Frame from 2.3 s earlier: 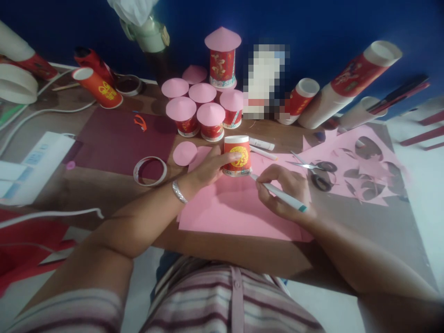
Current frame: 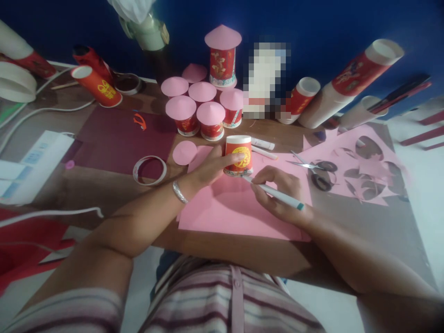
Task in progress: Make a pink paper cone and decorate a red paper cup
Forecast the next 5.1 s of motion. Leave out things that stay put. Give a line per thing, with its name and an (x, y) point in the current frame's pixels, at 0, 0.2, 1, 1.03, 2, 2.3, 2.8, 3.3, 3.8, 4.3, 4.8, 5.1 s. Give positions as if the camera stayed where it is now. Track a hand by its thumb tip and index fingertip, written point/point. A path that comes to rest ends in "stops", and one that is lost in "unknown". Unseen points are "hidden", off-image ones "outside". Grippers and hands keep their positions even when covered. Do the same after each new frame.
white marker with teal end: (275, 192) (275, 192) (275, 193) (275, 193) (278, 193) (278, 194) (282, 194) (282, 193) (275, 199) (271, 202) (267, 204) (265, 205)
left hand: (247, 154)/(246, 149) (247, 155)/(246, 150) (247, 154)/(245, 150) (247, 154)/(245, 150) (246, 153)/(245, 150) (242, 150)/(243, 145) (237, 147)/(242, 140) (235, 144)/(240, 140) (237, 145)/(241, 131) (233, 147)/(235, 128) (233, 148)/(232, 125) (244, 157)/(235, 129)
right hand: (254, 183)/(256, 187) (253, 183)/(256, 187) (255, 183)/(256, 187) (255, 183)/(256, 187) (259, 183)/(259, 187) (258, 183)/(259, 188) (260, 183)/(263, 186) (260, 184)/(263, 187) (253, 191)/(255, 194) (251, 192)/(253, 194) (248, 197)/(248, 199) (247, 199)/(246, 201)

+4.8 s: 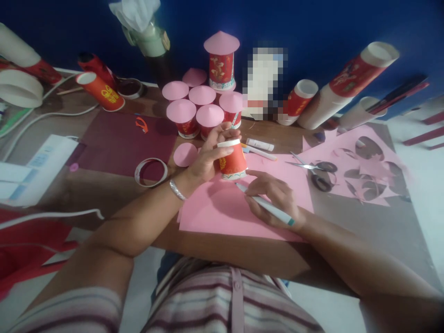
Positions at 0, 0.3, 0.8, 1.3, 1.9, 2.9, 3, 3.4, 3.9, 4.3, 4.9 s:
white marker with teal end: (266, 204) (263, 206) (276, 196) (276, 198) (271, 200) (266, 198) stops
left hand: (232, 150)/(231, 127) (243, 158)/(235, 131) (242, 155)/(242, 142) (239, 146)/(242, 139) (243, 149)/(244, 145) (245, 151)/(243, 144) (247, 151)/(244, 145) stops
right hand: (247, 198)/(247, 200) (246, 200)/(245, 202) (255, 192)/(251, 192) (259, 194)/(246, 180) (252, 189)/(253, 191) stops

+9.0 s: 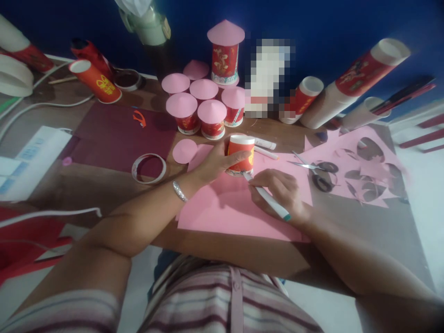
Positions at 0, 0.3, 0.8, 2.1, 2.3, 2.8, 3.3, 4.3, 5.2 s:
white marker with teal end: (268, 199) (271, 200) (271, 201) (273, 198) (273, 199) (272, 198) (273, 198) (277, 193) (270, 198)

